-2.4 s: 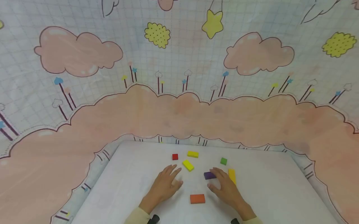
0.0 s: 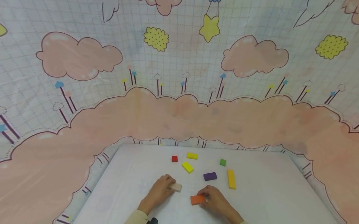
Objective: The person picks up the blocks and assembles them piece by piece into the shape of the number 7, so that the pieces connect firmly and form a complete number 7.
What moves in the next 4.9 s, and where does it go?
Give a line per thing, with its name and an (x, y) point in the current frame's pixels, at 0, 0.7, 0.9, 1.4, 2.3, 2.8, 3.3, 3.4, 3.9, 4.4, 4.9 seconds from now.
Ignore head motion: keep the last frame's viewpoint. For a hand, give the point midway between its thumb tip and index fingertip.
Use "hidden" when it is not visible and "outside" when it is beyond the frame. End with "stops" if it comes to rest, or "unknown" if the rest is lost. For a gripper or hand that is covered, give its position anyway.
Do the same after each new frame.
beige wooden block: (176, 187) (177, 189) (178, 189) (181, 191) (187, 197) (191, 198) stops
orange block: (198, 200) (202, 197) (203, 196) (204, 194) (204, 191) stops
left hand: (172, 187) (174, 190) (175, 190) (178, 192) (184, 197) (188, 200) stops
right hand: (195, 200) (199, 197) (200, 195) (202, 193) (201, 190) (200, 190) (198, 190) (198, 191) (200, 187) stops

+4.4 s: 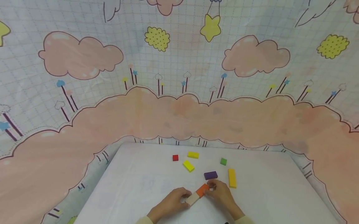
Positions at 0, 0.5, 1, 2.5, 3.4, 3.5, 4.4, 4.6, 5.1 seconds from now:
beige wooden block: (192, 198) (193, 199) (196, 200) (200, 207) stops
left hand: (187, 200) (189, 201) (191, 202) (196, 203) (198, 197) stops
right hand: (202, 187) (202, 187) (201, 186) (202, 190) (203, 187) (203, 186) (209, 174) stops

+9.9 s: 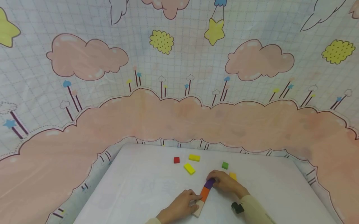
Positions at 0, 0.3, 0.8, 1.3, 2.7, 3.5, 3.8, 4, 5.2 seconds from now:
left hand: (198, 202) (198, 202) (198, 203) (198, 203) (198, 202) (199, 206) (199, 204) (200, 197) (201, 194)

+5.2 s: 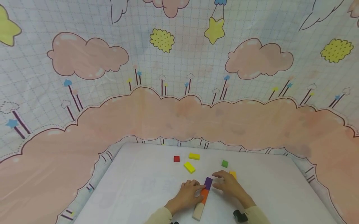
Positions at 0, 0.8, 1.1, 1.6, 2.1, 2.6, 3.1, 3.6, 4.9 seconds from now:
right hand: (208, 180) (221, 177) (225, 176) (227, 180) (227, 182) (227, 183) (228, 184) (228, 184) (225, 176)

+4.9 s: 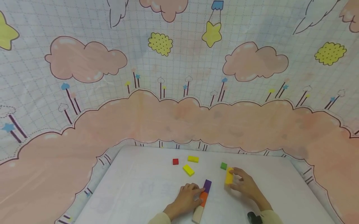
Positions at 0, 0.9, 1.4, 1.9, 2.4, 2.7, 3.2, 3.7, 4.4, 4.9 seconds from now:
long golden-yellow block: (229, 177) (221, 173) (218, 171) (215, 171) (212, 172) stops
right hand: (224, 178) (216, 173) (213, 173) (210, 172) stops

